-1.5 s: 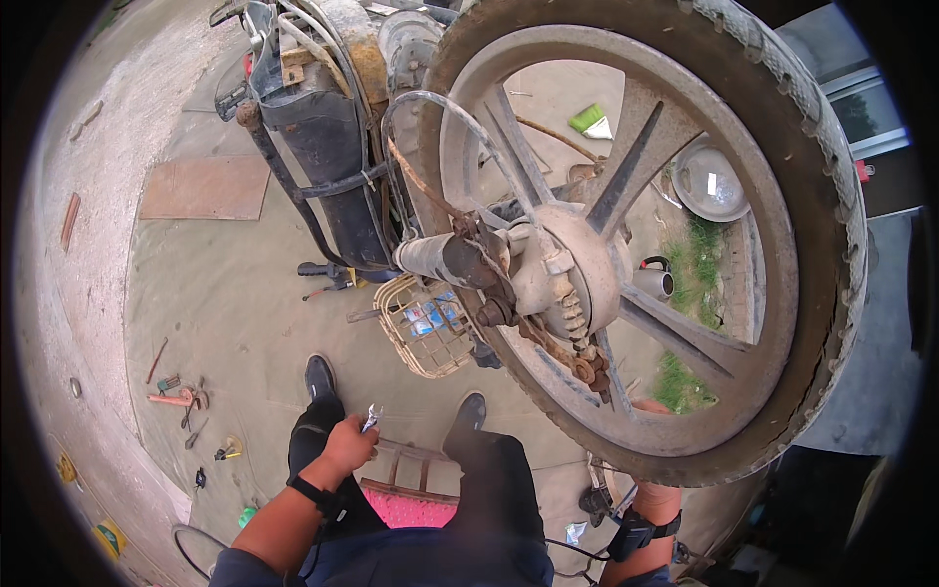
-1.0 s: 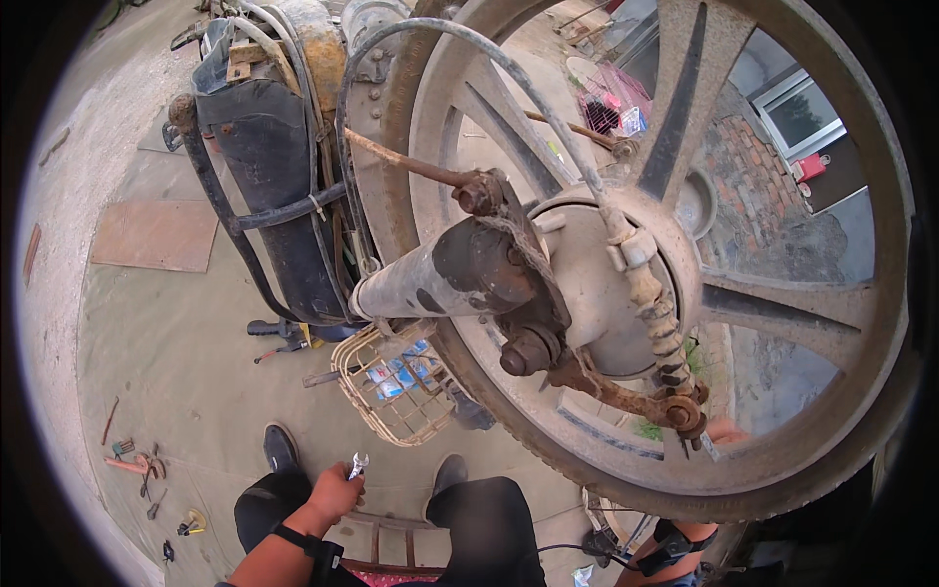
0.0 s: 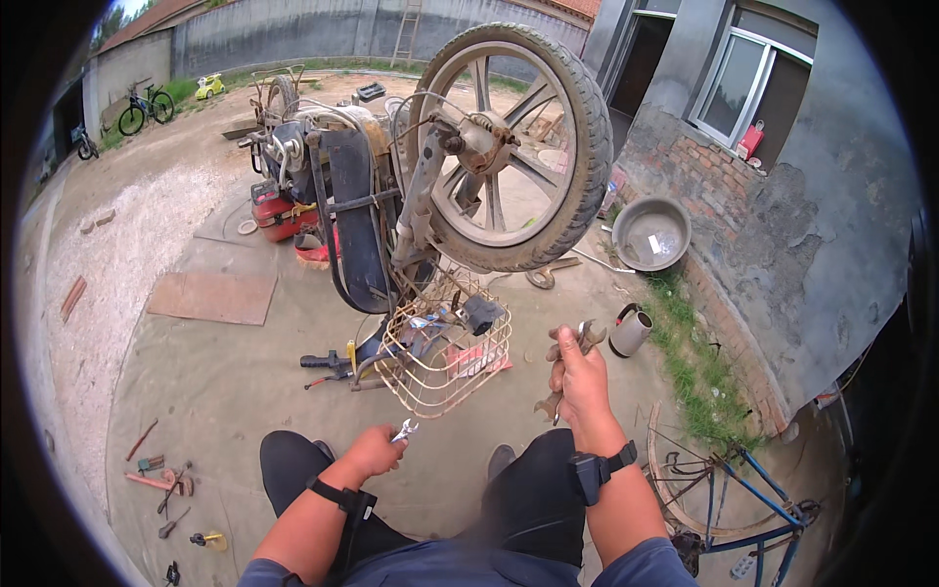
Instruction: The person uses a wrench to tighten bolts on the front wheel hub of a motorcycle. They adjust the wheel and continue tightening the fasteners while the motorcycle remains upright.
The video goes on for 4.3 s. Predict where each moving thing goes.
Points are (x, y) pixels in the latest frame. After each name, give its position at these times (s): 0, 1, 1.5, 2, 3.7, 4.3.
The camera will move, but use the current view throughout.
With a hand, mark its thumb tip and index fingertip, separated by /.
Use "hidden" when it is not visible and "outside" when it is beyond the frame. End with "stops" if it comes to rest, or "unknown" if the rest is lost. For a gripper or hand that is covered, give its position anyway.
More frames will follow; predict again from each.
shiny silver wrench: (401, 436) (393, 432) (398, 436) (405, 452) (368, 415) (301, 401)
bunch of rusty wrenches: (568, 370) (462, 469) (453, 451) (452, 450) (439, 469) (372, 474)
left hand: (406, 442)/(400, 446) (398, 436)/(391, 439) (406, 437)/(402, 440) (418, 440)/(417, 444) (375, 421)/(372, 427) (309, 409)/(301, 412)
right hand: (566, 328)/(552, 337) (446, 456)/(444, 455) (453, 435)/(442, 431) (455, 434)/(442, 429) (418, 451)/(414, 437) (338, 444)/(332, 443)

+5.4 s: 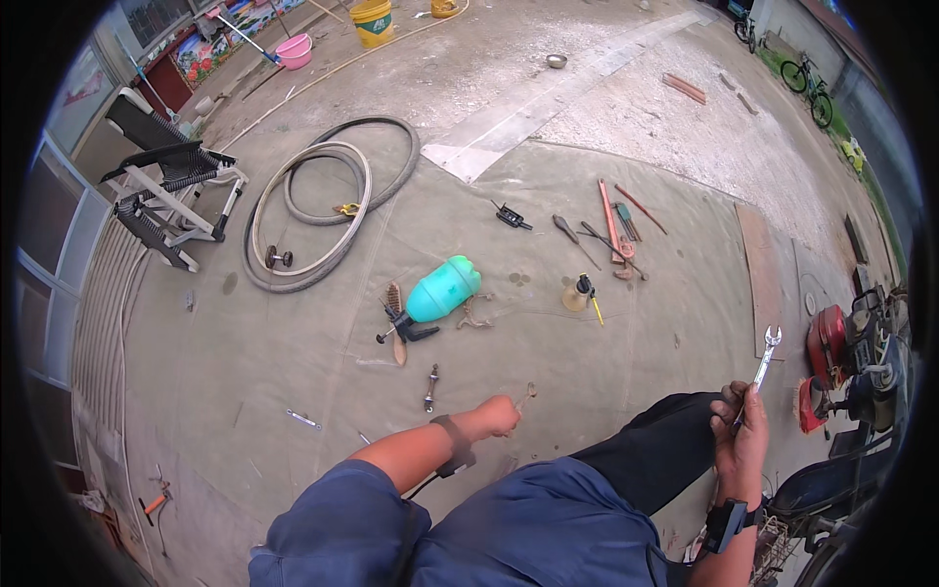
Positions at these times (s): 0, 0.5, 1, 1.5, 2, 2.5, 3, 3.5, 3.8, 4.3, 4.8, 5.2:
shiny silver wrench: (759, 374) (799, 364) (820, 443) (737, 548) outside outside outside outside outside outside outside outside
bunch of rusty wrenches: (519, 404) (484, 416) (499, 403) (530, 398) hidden hidden hidden hidden hidden hidden hidden hidden
left hand: (520, 417)/(512, 424) (487, 420)/(474, 413) (500, 415)/(491, 398) (548, 396)/(544, 378) (754, 367)/(742, 350) (792, 477)/(788, 456) (778, 504)/(777, 481) (737, 547)/(733, 535) (693, 583)/(693, 568) (655, 586)/(654, 577) (640, 578)/(640, 569) (640, 580)/(640, 570)
right hand: (757, 385)/(736, 385) (793, 379)/(777, 374) (825, 451)/(805, 439) (733, 559)/(726, 554) outside/(701, 586) outside outside outside outside outside stops

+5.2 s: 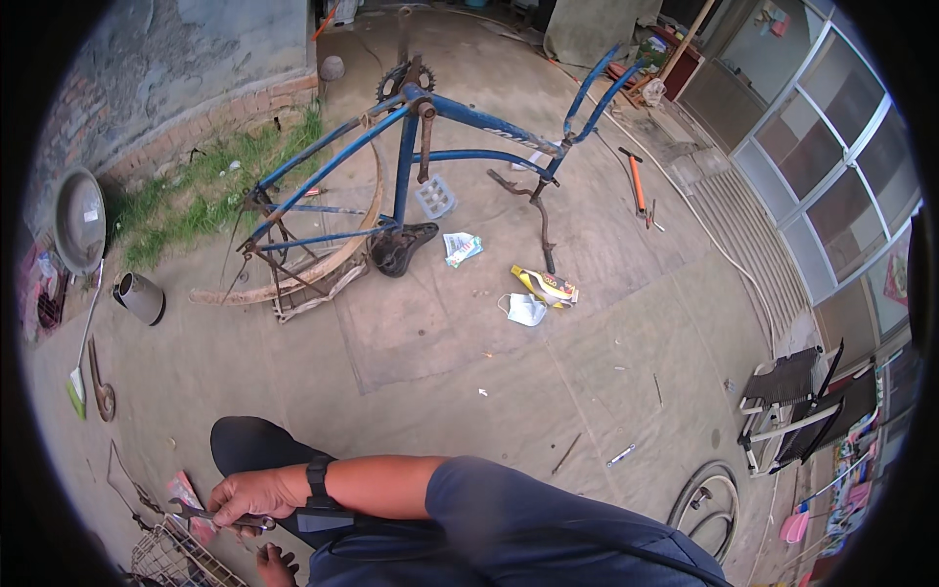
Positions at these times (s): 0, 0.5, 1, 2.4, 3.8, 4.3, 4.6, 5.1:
shiny silver wrench: (217, 517) (230, 512) (227, 554) (204, 494) hidden hidden hidden hidden
left hand: (264, 539)/(267, 538) (275, 550)/(278, 547) (289, 574)/(295, 572) outside unknown
right hand: (219, 520)/(218, 523) (222, 507)/(229, 526) (224, 551)/(238, 561) (192, 492)/(215, 505) unknown

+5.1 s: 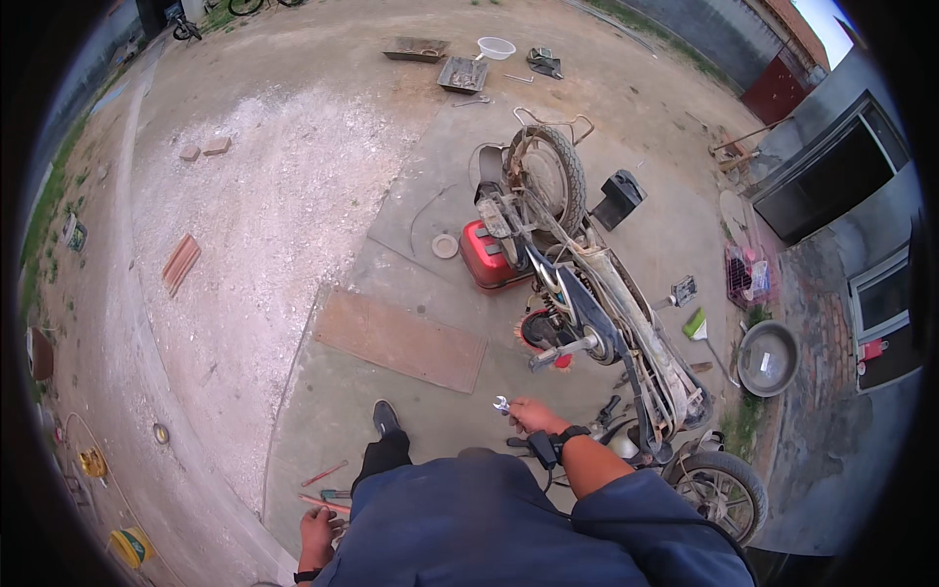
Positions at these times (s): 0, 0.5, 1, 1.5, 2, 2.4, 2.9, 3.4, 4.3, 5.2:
shiny silver wrench: (509, 409) (476, 330) (444, 194) (455, 158) (492, 123) (525, 123) (516, 110) (539, 122) (547, 150) (537, 122)
long rusty wrench: hidden hidden hidden (573, 179) (573, 179) (573, 179) (573, 179) (573, 179) (568, 181) (570, 118)
left hand: (324, 506)/(328, 506) (255, 338)/(259, 343) (267, 210)/(266, 221) (323, 92)/(320, 99) (410, 53)/(406, 60) (478, 44)/(474, 48) (550, 62)/(547, 66) (569, 104)/(570, 108) (574, 179)/(575, 184) (562, 74)/(561, 76)
right hand: (508, 409)/(504, 413) (475, 327)/(471, 334) (447, 194)/(442, 197) (450, 154)/(448, 163) (487, 118)/(483, 122) (521, 117)/(520, 122) (519, 107)/(516, 112) (545, 126)/(543, 126) (550, 146)/(545, 148) (541, 120)/(537, 119)

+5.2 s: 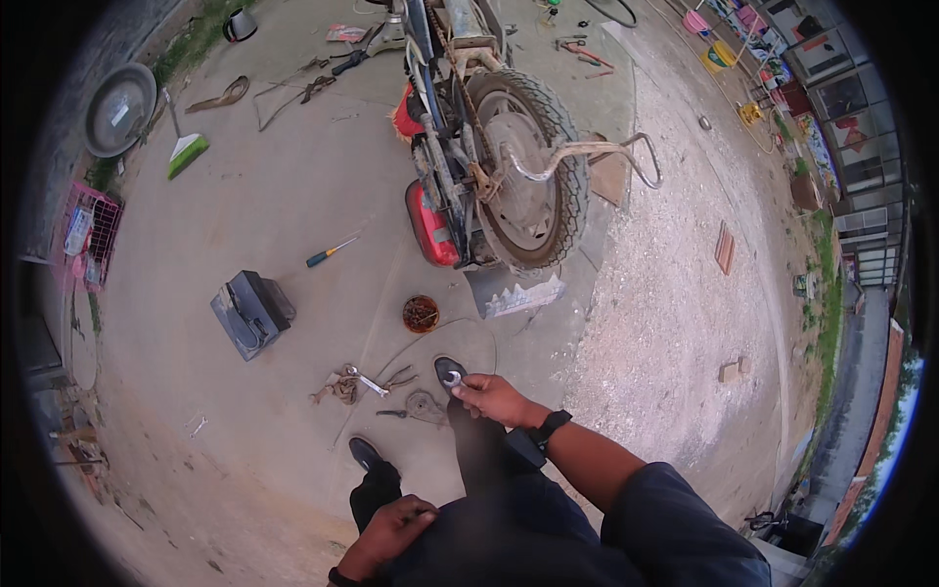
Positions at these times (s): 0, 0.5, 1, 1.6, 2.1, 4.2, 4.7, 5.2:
shiny silver wrench: (464, 384) (616, 485) (630, 468) (720, 396) (743, 270) outside outside outside
long rusty wrench: (365, 443) (432, 522) (499, 490) (662, 326) hidden outside outside outside
left hand: (428, 515)/(429, 512) (432, 531)/(431, 524) (502, 500)/(493, 492) (663, 339)/(650, 329) (690, 166)/(674, 163) outside outside outside
right hand: (458, 389)/(459, 398) (610, 478)/(604, 482) (631, 465)/(623, 466) (725, 382)/(715, 385) (744, 254)/(735, 262) outside outside outside

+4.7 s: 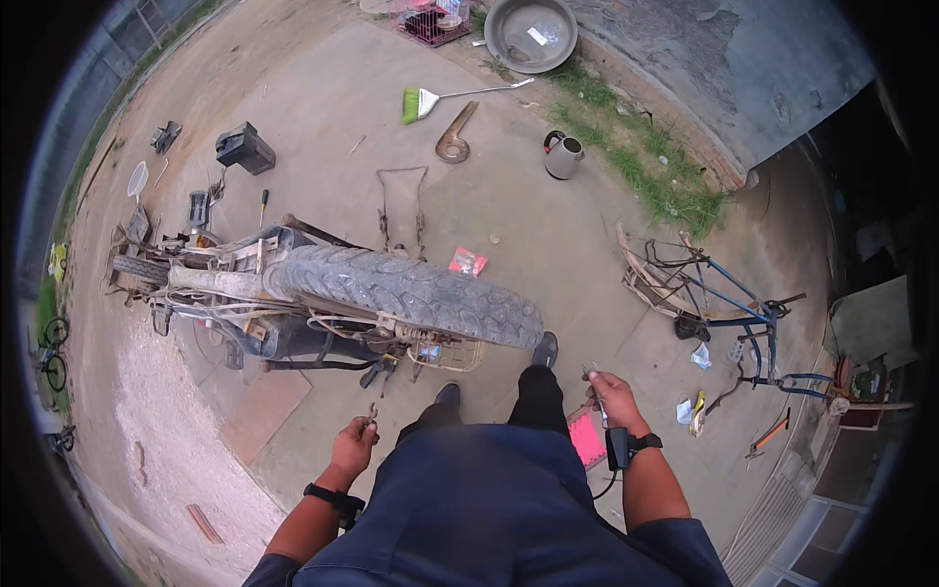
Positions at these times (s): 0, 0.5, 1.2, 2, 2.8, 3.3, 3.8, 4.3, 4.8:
shiny silver wrench: (597, 393) (573, 310) (527, 314) (525, 352) (537, 379) (546, 315) (529, 289) (508, 280) (504, 266)
long rusty wrench: (368, 424) (428, 408) (490, 387) (511, 385) (525, 370) (543, 306) (523, 276) (503, 269) (495, 252)
left hand: (373, 427)/(372, 426) (460, 435)/(455, 427) (493, 389)/(490, 391) (505, 378)/(502, 375) (466, 423)/(460, 417) unknown
right hand: (592, 374)/(584, 381) (567, 301)/(561, 309) (526, 312)/(518, 313) (517, 354)/(509, 345) (533, 376)/(533, 380) (545, 304)/(540, 311) (526, 279)/(522, 292) (503, 270)/(501, 281) (495, 253)/(492, 263)

